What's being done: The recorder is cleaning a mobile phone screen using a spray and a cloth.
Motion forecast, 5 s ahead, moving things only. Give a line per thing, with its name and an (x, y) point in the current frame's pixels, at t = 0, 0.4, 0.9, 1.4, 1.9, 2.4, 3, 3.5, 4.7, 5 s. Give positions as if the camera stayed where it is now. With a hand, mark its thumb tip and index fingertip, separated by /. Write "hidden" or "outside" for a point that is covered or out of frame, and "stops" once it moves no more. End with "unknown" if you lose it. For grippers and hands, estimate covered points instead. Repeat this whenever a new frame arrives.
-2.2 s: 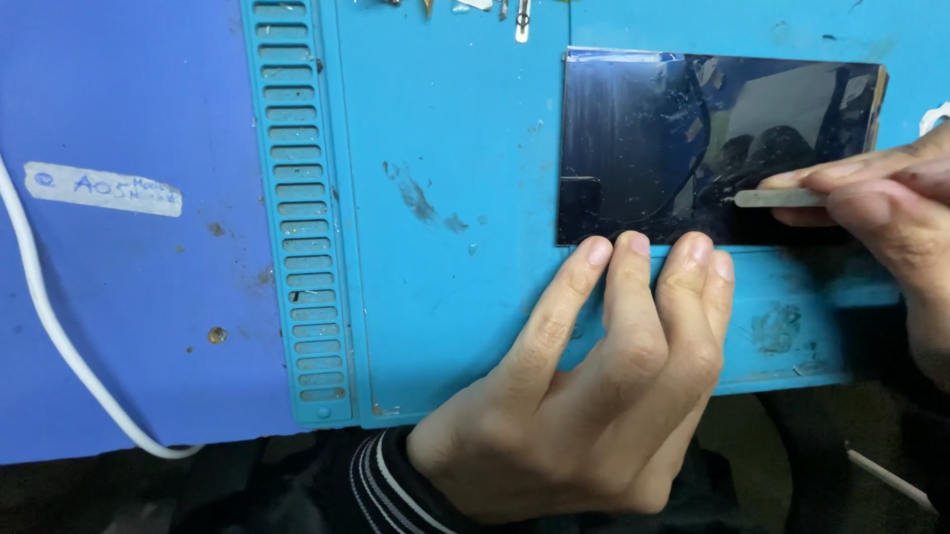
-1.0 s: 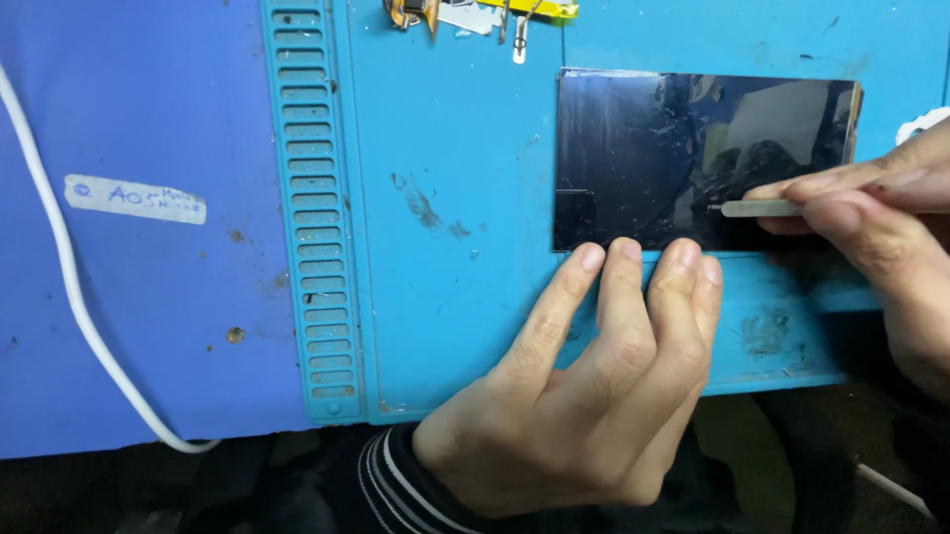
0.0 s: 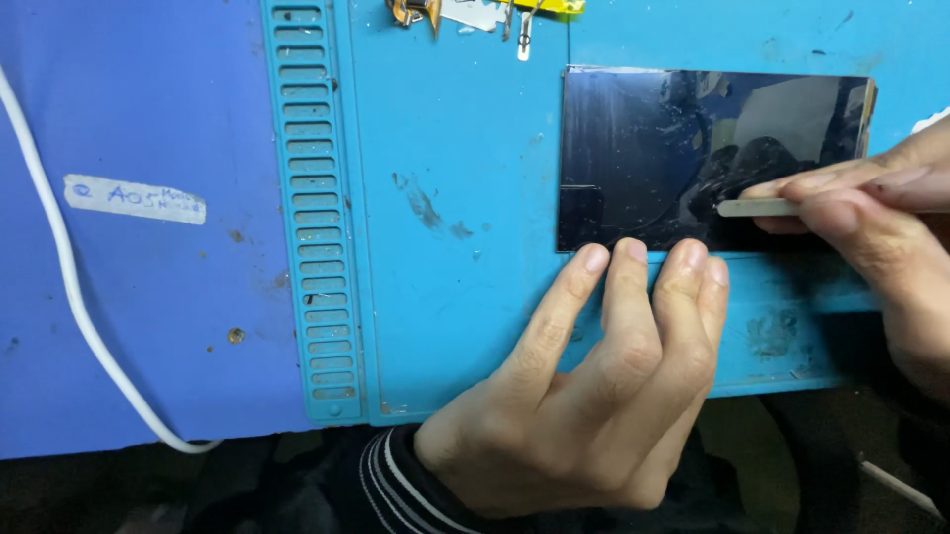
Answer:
metal scraper knife with flat blade: (767, 208) (770, 211) (772, 212) (763, 211) (753, 215) (744, 211) (759, 217) (753, 216) (754, 206) (752, 207)
left hand: (676, 279)/(716, 251) (673, 279)/(713, 254) (669, 280)/(714, 255) (670, 293)/(711, 258) (673, 292)/(710, 264) (672, 291)/(714, 261) (672, 286)/(711, 259) (674, 294)/(711, 259) (679, 306)/(713, 260) (677, 302)/(715, 262)
right hand: (830, 199)/(781, 192) (843, 193)/(822, 174) (843, 192)/(823, 180) (818, 202)/(772, 200) (803, 204)/(786, 211) (811, 222)/(813, 194) (815, 223)/(833, 185) (809, 223)/(823, 193) (806, 205)/(774, 215) (815, 202)/(793, 204)

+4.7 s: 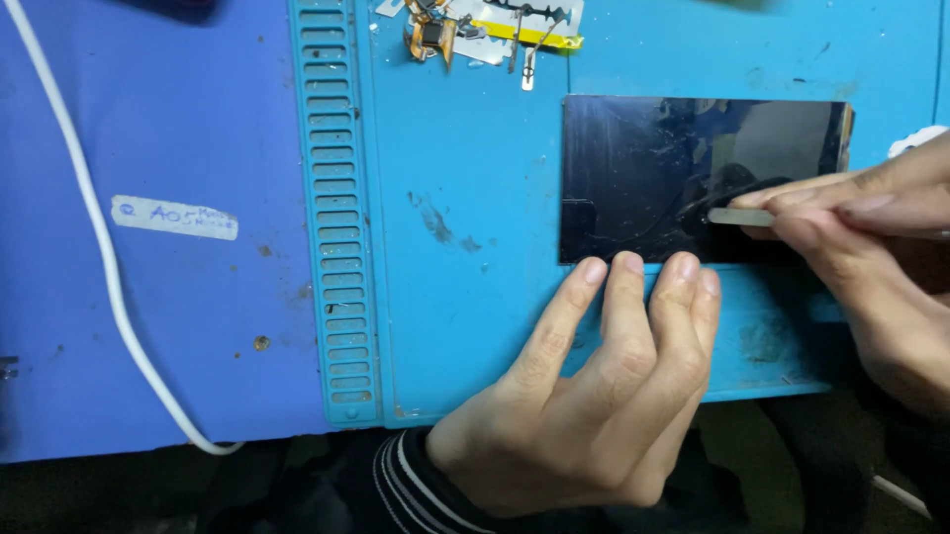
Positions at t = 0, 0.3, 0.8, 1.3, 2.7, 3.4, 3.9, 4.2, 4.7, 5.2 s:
left hand: (675, 312)/(707, 268) (673, 308)/(708, 270) (677, 301)/(712, 269) (680, 294)/(712, 271) (681, 299)/(712, 273) stops
right hand: (801, 216)/(770, 225) (809, 213)/(788, 215) (814, 220)/(801, 213) (819, 220)/(818, 195) (813, 220)/(785, 213) (810, 223)/(786, 210) (799, 221)/(774, 228) (797, 214)/(774, 227) (796, 218)/(775, 232) (807, 223)/(809, 209)

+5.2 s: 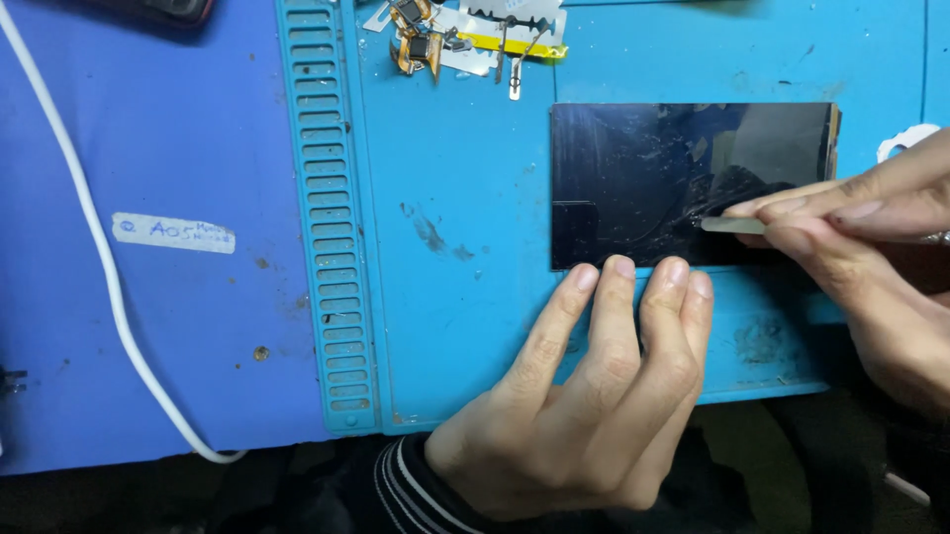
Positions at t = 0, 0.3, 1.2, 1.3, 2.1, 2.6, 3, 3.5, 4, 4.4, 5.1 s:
metal scraper knife with flat blade: (742, 225) (731, 220) (735, 213) (730, 213) (733, 214) (741, 205) (745, 205) (738, 203) (728, 209) (729, 212) (897, 203)
left hand: (670, 302)/(697, 276) (665, 301)/(696, 276) (668, 304)/(695, 275) (667, 299)/(695, 275) (666, 295)/(694, 273) (667, 300)/(699, 274) (669, 305)/(703, 277) (674, 305)/(703, 278) (669, 303)/(702, 276) (673, 300)/(703, 278) (677, 321)/(708, 286)
right hand: (800, 220)/(801, 206) (786, 210)/(770, 215) (783, 203)/(764, 219) (785, 208)/(764, 220) (791, 208)/(773, 214) (785, 203)/(756, 209) (791, 206)/(757, 205) (780, 190)/(748, 205) (780, 207)/(754, 219) (783, 205)/(761, 220) (796, 200)/(818, 175)

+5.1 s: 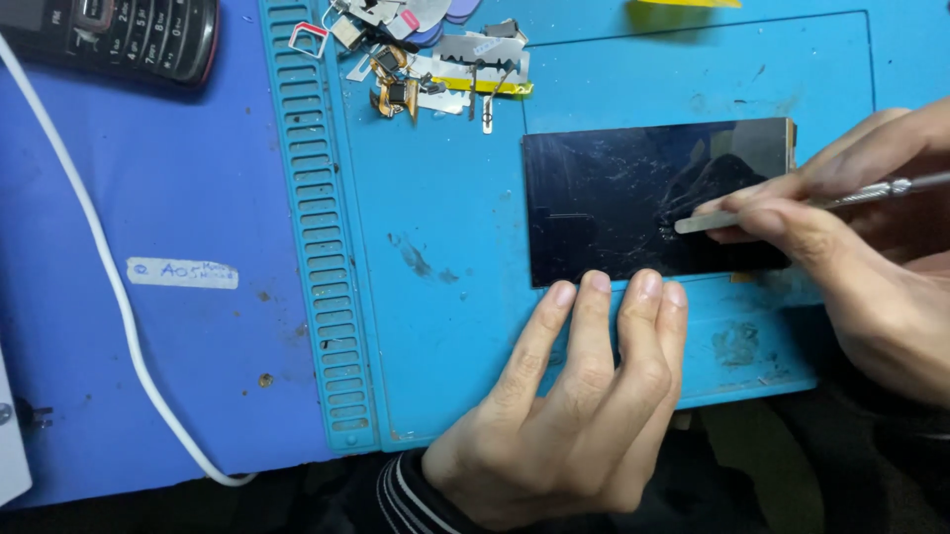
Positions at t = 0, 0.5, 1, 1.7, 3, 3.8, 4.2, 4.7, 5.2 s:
metal scraper knife with flat blade: (861, 196) (862, 200) (872, 198) (899, 209) (864, 221) (884, 218) (884, 229) (880, 242) (850, 229)
left hand: (652, 319)/(677, 284) (660, 316)/(679, 281) (661, 319)/(683, 282) (654, 319)/(682, 287) (660, 317)/(683, 285) (661, 326)/(684, 286) (664, 334)/(688, 295) (662, 348)/(692, 304) (633, 285)/(647, 290)
right hand: (766, 198)/(785, 173) (747, 199)/(760, 196) (745, 195)/(770, 208) (773, 207)/(762, 216) (747, 217)/(756, 226) (753, 215)/(764, 232) (761, 242)/(849, 198) (759, 256)/(845, 235) (744, 255)/(792, 219)

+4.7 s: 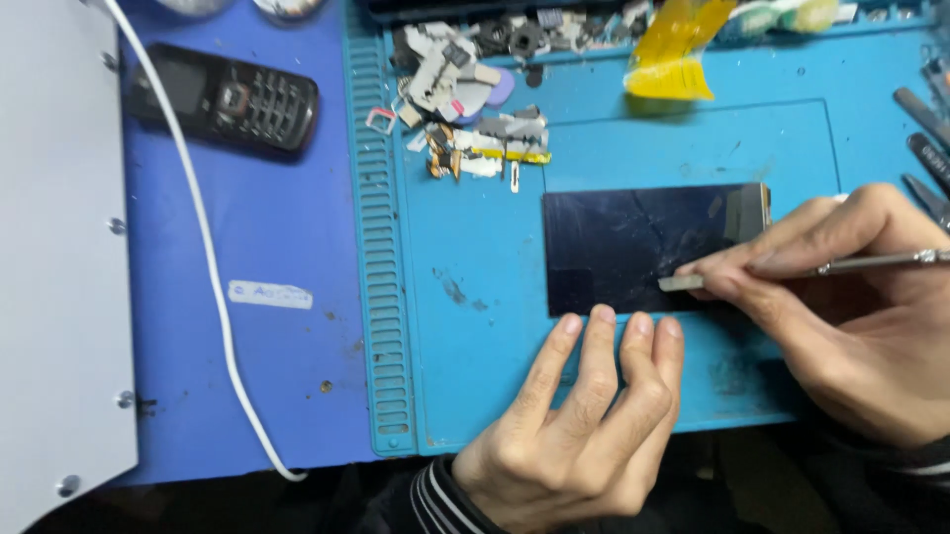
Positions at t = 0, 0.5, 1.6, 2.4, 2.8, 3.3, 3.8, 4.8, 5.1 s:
metal scraper knife with flat blade: (825, 268) (811, 262) outside outside (926, 355) outside (932, 398) outside (925, 385)
left hand: (650, 357)/(672, 317) (633, 316)/(644, 318) (571, 329)/(573, 339) (618, 354)/(601, 374) (631, 357)/(605, 376) (621, 351)/(603, 374) (639, 357)/(608, 379) (600, 340)/(571, 318) (598, 335)/(594, 320)
right hand: (732, 283)/(797, 263) (725, 285)/(761, 254) (785, 410)/(789, 426) (869, 420)/(788, 422) (776, 388)/(798, 382) outside/(788, 420) (803, 395)/(800, 411) (917, 458)/(784, 434) (793, 406)/(802, 408)

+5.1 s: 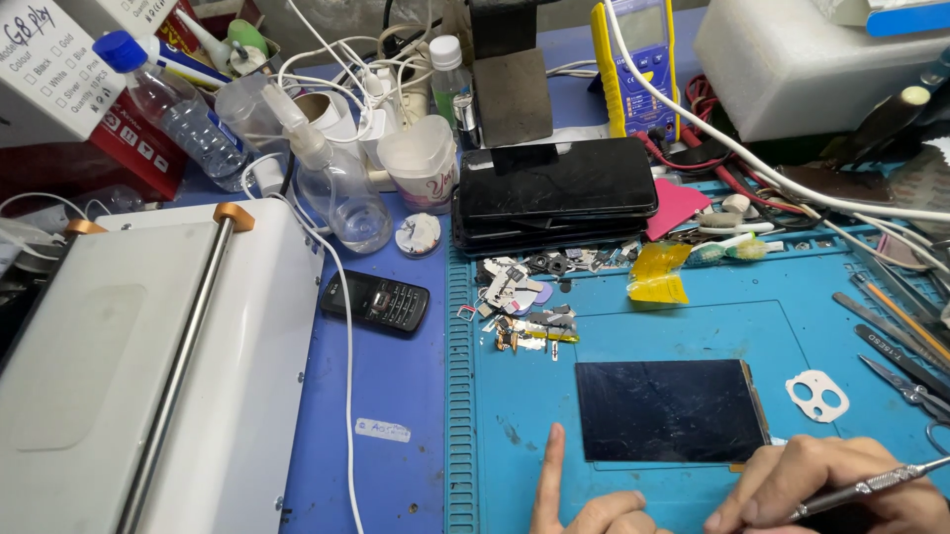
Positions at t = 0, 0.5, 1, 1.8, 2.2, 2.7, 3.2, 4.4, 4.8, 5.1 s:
metal scraper knife with flat blade: (840, 495) (814, 486) (812, 411) (813, 427) (739, 445) (738, 445) (729, 445) (727, 448) (720, 444) (715, 446)
left hand: (641, 501)/(632, 481) (670, 501)/(667, 521) (670, 508)/(664, 463) (654, 489)/(649, 460) (652, 487)/(651, 459) (656, 489)/(654, 460) (655, 488)/(654, 458) (657, 487)/(652, 457) (649, 478)/(652, 461) (648, 478)/(651, 460)
right hand: (763, 520)/(772, 523) (745, 524)/(754, 502) (768, 427)/(785, 394) (768, 429)/(765, 414) (771, 433)/(756, 435) (775, 432)/(766, 427) (762, 430)/(751, 432) (757, 434)/(749, 434) (750, 432)/(747, 429) (750, 431)/(748, 429)

